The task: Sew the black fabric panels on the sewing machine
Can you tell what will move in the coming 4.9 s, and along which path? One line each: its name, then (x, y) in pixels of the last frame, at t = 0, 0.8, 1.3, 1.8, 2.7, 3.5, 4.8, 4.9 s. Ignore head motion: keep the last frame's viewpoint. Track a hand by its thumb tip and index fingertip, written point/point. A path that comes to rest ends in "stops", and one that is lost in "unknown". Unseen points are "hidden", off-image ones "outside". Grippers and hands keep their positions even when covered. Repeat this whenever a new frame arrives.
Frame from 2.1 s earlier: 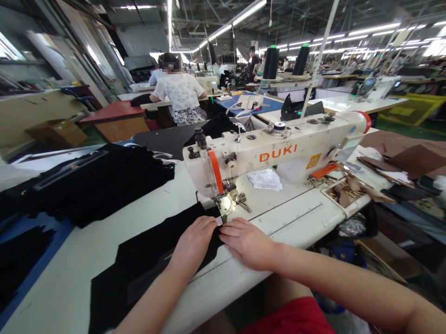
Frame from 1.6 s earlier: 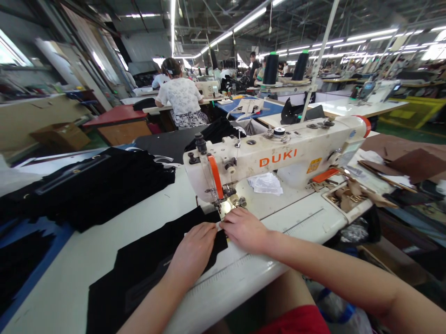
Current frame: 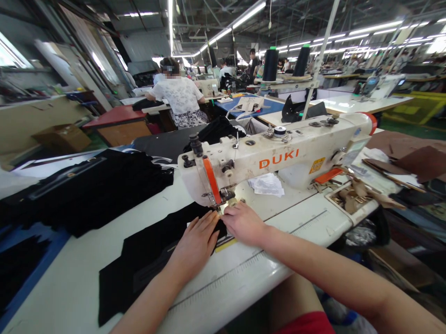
black fabric panel: (155, 260) (155, 255) (126, 295) outside (68, 179) stops
black fabric panel: hidden hidden hidden hidden outside hidden (150, 276) (152, 271)
left hand: (217, 232)/(221, 217) (216, 226)/(218, 212) (195, 276)/(189, 240) outside/(1, 206) outside unknown
right hand: (224, 223)/(224, 223) (224, 222)/(226, 223) (226, 227)/(224, 229) (225, 229)/(220, 232) (226, 232)/(220, 236) (227, 232)/(221, 235) (267, 192)/(266, 195) (267, 191)/(267, 195)

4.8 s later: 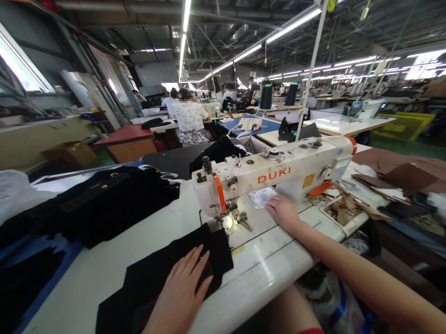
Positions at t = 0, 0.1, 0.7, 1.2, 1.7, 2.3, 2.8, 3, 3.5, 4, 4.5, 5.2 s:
black fabric panel: (160, 283) (162, 278) (162, 273) (162, 275) (150, 284) (153, 284) (156, 281) (154, 280) (155, 278) (154, 279) (156, 279) (164, 272)
small white label: hidden hidden (265, 199) (220, 249) (201, 251) (212, 248) (214, 246) (213, 245) (217, 238) (217, 239) (217, 240) (222, 233)
left hand: (209, 276)/(210, 251) (208, 274)/(211, 250) (208, 265)/(208, 242) (206, 257)/(213, 251) (186, 262)/(194, 259) (205, 255)/(216, 253) (209, 255)/(215, 251) (207, 250)/(213, 253) (211, 247)/(217, 249) (211, 248)/(218, 247) (213, 242)/(219, 230) (218, 235)/(222, 224)
right hand: (267, 205)/(266, 209) (267, 204)/(267, 208) (263, 204)/(262, 208) (227, 243)/(222, 246) (221, 266)/(215, 262) (222, 265)/(217, 262) (225, 266)/(218, 262) (225, 265)/(218, 263) (225, 266)/(219, 264) (224, 252)/(220, 251) (223, 246)/(224, 247) (228, 239)/(228, 239)

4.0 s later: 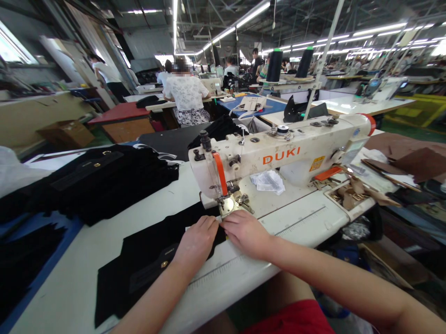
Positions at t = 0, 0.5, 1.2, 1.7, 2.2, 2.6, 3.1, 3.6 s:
black fabric panel: (153, 257) (155, 257) (163, 252) (164, 245) (164, 247) (165, 247) (166, 247) (163, 242)
small white label: (217, 220) (217, 221) (222, 214) (222, 210) (221, 210) (221, 211) (222, 211) hidden
left hand: (211, 228)/(218, 227) (213, 223)/(219, 212) (218, 217)/(222, 206) (218, 212)/(222, 205) (218, 215)/(221, 207) (220, 224)/(224, 214) (220, 224)/(225, 214) (218, 215)/(222, 207)
right hand: (224, 233)/(220, 232) (223, 227)/(224, 228) (228, 220)/(228, 220) (228, 215)/(228, 217) (228, 216)/(227, 216) (231, 216)/(230, 218) (230, 217)/(228, 217) (230, 213)/(229, 215)

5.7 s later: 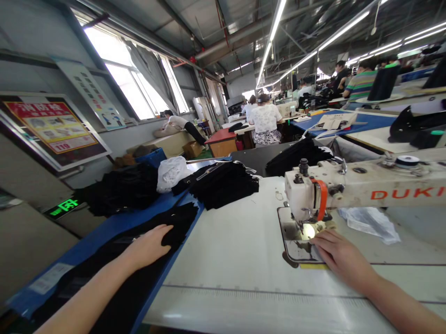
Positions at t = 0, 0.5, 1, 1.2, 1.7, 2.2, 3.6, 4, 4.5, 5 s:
black fabric panel: (129, 274) (132, 261) (252, 256) (247, 254) (252, 246) (253, 242) (261, 249) (255, 245) stops
small white label: hidden hidden hidden hidden hidden hidden (300, 242) (292, 236) (298, 237) (300, 235)
left hand: (168, 245)/(172, 228) (193, 217)/(191, 225) (270, 241)/(271, 237) (276, 278)/(283, 253) (286, 256)/(290, 237) (289, 260)/(295, 242) (292, 241)/(296, 239) (282, 237)/(290, 236) (292, 241)/(298, 245) (294, 239)/(301, 242)
right hand: (317, 245)/(308, 244) (317, 243)/(308, 244) (314, 244)/(308, 246) (308, 250)/(299, 247) (304, 267)/(298, 260) (378, 227)/(375, 232) (310, 244)/(305, 244) (302, 274)/(294, 258) stops

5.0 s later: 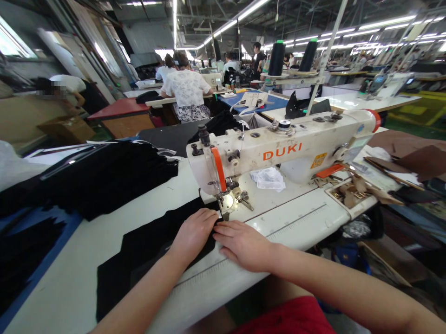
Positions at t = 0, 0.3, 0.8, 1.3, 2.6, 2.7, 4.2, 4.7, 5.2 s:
black fabric panel: (153, 253) (153, 253) (154, 252) (157, 254) (163, 242) (164, 241) (140, 274) outside (77, 171)
small white label: (218, 214) (218, 214) (218, 213) (216, 214) (221, 206) (222, 205) hidden hidden hidden
left hand: (212, 221)/(220, 220) (212, 221)/(220, 219) (213, 222)/(220, 219) (217, 231)/(221, 217) (221, 220)/(224, 208) (221, 220)/(225, 208) (201, 251)/(200, 221) outside/(19, 203) (73, 180)/(64, 165)
right hand: (218, 252)/(212, 239) (218, 251)/(212, 239) (221, 247)/(214, 239) (222, 220)/(223, 220) (227, 211)/(228, 213) (227, 212)/(228, 214) (228, 215)/(227, 218) (228, 217)/(224, 222) (230, 217)/(225, 223)

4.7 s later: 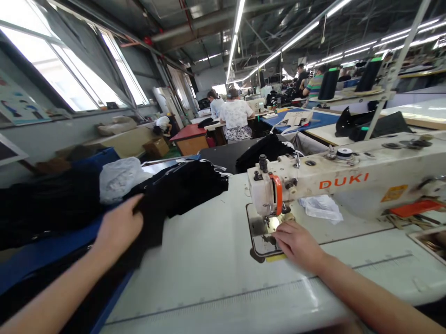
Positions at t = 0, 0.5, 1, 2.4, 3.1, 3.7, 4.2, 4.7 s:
black fabric panel: (136, 239) (172, 178) stops
black fabric panel: hidden hidden (36, 323) (61, 304) (212, 254) stops
small white label: hidden hidden hidden hidden hidden hidden (273, 237) (258, 236)
left hand: (143, 212)/(151, 197) (172, 184)/(168, 173) (115, 244)/(115, 242) (163, 251)/(177, 240) (264, 254)/(262, 250) (256, 252)/(256, 233) (263, 255)/(274, 241) (247, 240)/(255, 240)
right hand: (277, 237)/(272, 240) (279, 236)/(274, 242) (279, 241)/(272, 242) (278, 237)/(274, 241) (329, 214)/(324, 212) (326, 209)/(324, 212) (270, 242)/(272, 248) (274, 263)/(267, 257)

